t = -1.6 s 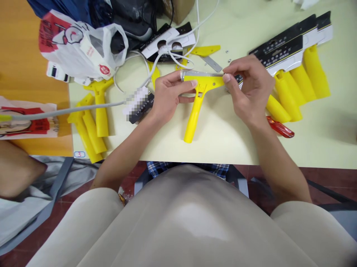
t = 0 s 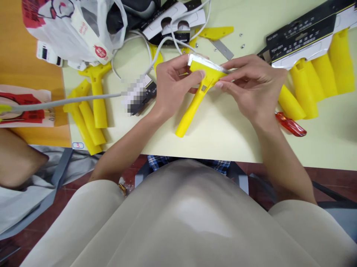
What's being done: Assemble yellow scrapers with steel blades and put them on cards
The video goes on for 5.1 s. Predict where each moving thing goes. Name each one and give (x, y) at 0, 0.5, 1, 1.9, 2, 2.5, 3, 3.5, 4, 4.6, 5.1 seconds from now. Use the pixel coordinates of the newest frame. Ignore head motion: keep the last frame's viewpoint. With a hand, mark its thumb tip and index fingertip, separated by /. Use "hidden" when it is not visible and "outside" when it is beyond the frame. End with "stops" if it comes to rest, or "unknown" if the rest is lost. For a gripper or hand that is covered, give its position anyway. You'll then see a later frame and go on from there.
yellow scraper with steel blade: (204, 88) (206, 89) (206, 88) (208, 93) (208, 94) (210, 94) (210, 93) (210, 90) (215, 82) outside (239, 3)
left hand: (206, 72)/(209, 62) (207, 75)/(212, 63) (206, 73)/(209, 63) (210, 78)/(210, 71) (209, 79)/(211, 71) (213, 82)/(206, 68) (212, 80)/(207, 65) (210, 77)/(207, 64) (218, 65)/(205, 45) outside (233, 20)/outside
right hand: (218, 86)/(221, 81) (221, 84)/(224, 72) (218, 86)/(223, 71) (221, 88)/(225, 73) (221, 89)/(224, 75) (223, 88)/(221, 73) (225, 86)/(222, 73) (224, 78)/(230, 70) (232, 73)/(241, 62) unknown

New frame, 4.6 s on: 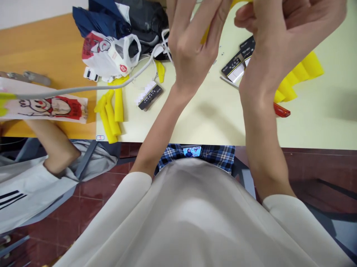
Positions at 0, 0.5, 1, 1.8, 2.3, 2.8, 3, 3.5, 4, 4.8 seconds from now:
yellow scraper with steel blade: (215, 19) (202, 25) (196, 38) (190, 70) (178, 58) (192, 72) (194, 76) (201, 86) stops
left hand: outside (207, 36)/(217, 9) (200, 27)/outside (193, 69)/(187, 64) (180, 59)/(176, 52) (193, 70)/(190, 63) (195, 75)/(195, 65) (202, 85)/(201, 75) stops
right hand: outside outside/(246, 6) outside/(182, 12) (208, 59)/(193, 53) (209, 70)/(209, 68) (217, 69)/(212, 68) (221, 58)/(217, 59) (206, 62)/(203, 65) (196, 72)/(196, 73) (201, 69)/(200, 69)

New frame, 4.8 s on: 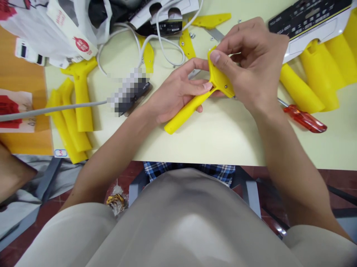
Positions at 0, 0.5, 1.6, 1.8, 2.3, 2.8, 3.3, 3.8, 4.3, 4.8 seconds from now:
yellow scraper with steel blade: (213, 88) (213, 86) (214, 87) (215, 87) (214, 86) (210, 82) (211, 82) (214, 86) (162, 14) outside
small silver screw: hidden hidden (216, 63) (215, 62) (214, 60) (212, 57) (211, 58) (185, 25) outside outside
left hand: (218, 86)/(213, 72) (215, 85)/(213, 70) (222, 83)/(214, 71) (226, 84)/(218, 69) (222, 83)/(215, 69) (217, 81)/(211, 65) (216, 81)/(211, 63) (222, 82)/(212, 69) (162, 13)/outside outside
right hand: (214, 56)/(214, 56) (215, 61)/(213, 57) (212, 70)/(224, 62) (212, 71)/(229, 54) (212, 65)/(223, 46) (211, 64)/(213, 60) (212, 62)/(220, 57) (209, 62)/(227, 50) (208, 22)/(215, 19) (185, 50)/(183, 46)

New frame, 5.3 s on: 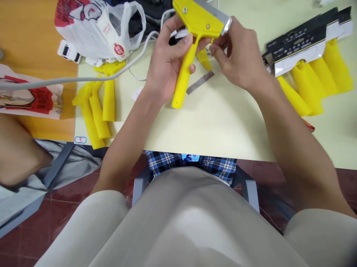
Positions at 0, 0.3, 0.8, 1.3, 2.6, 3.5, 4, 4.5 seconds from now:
yellow scraper with steel blade: (196, 39) (210, 65) (217, 71) (216, 72) (214, 72) (216, 76) (219, 76) (216, 71)
small silver screw: (185, 10) (207, 43) (215, 51) (213, 53) (211, 54) (214, 56) (219, 55) (214, 52)
small silver screw: hidden (239, 59) hidden hidden (226, 66) hidden hidden hidden
left hand: (191, 33)/outside (213, 64)/(210, 42) (221, 71)/(217, 57) (220, 72)/(217, 58) (216, 70)/(215, 52) (210, 72)/(205, 57) (223, 73)/(221, 57) (219, 71)/(218, 51)
right hand: (213, 51)/(214, 46) (241, 53)/(239, 57) (237, 61)/(236, 65) (234, 61)/(230, 67) (229, 71)/(225, 68) (228, 73)/(238, 62) (227, 76)/(238, 64) unknown

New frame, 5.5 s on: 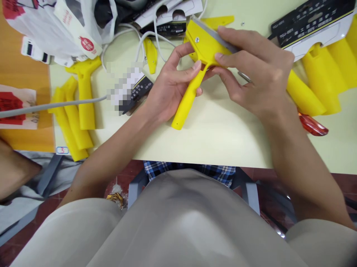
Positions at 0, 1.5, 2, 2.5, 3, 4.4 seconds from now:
small silver screw: (197, 40) (203, 38) (201, 37) (206, 43) (204, 40) (202, 42)
small silver screw: hidden hidden (222, 60) (225, 66) hidden (222, 63)
left hand: (208, 65)/(203, 50) (209, 65)/(202, 43) (205, 66)/(196, 36) (204, 63)/(204, 40) (212, 63)/(205, 50) (209, 64)/(201, 47)
right hand: (218, 75)/(210, 66) (220, 53)/(216, 59) (229, 40)/(229, 52) (229, 43)/(226, 57) (217, 60)/(221, 49) (219, 57)/(218, 42)

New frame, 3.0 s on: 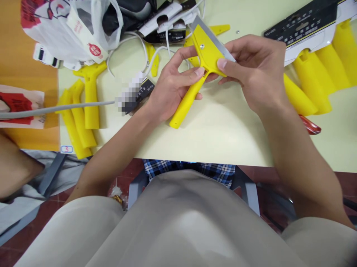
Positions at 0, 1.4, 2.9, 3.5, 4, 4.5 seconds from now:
small silver screw: (202, 47) (200, 48) (195, 43) (199, 48) stops
small silver screw: hidden (219, 67) (215, 61) (217, 68) hidden hidden
right hand: (214, 64)/(217, 54) (216, 62)/(214, 48) (210, 70)/(219, 57) (214, 61)/(234, 51) (215, 65)/(223, 50) (223, 71)/(224, 53)

